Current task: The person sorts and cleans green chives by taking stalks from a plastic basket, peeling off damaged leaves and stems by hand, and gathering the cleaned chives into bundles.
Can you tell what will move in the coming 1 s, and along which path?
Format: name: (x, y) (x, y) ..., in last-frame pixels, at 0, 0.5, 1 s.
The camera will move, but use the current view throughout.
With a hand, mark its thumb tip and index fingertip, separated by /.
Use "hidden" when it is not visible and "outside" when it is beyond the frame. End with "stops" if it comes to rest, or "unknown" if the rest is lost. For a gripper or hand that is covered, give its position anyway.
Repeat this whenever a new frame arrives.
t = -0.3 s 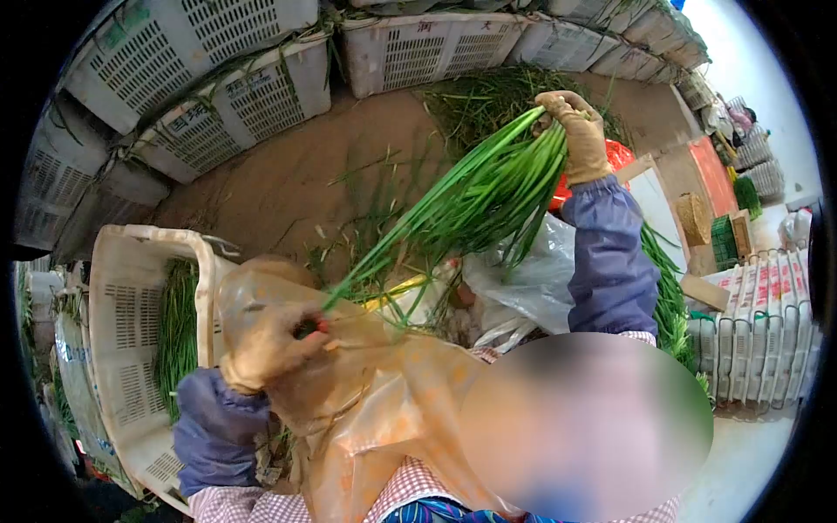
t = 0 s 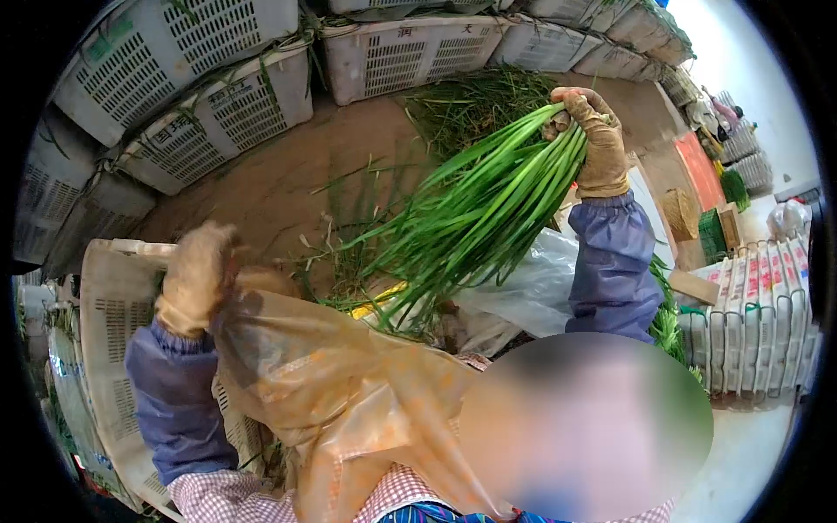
bunch of green chives: (484, 199) (520, 197) (519, 161)
left hand: (232, 261)/(233, 241) (401, 290)/(408, 255) (380, 149)/(378, 100)
right hand: (572, 98)/(561, 97) (638, 75)/(617, 72) (570, 73)/(561, 72)

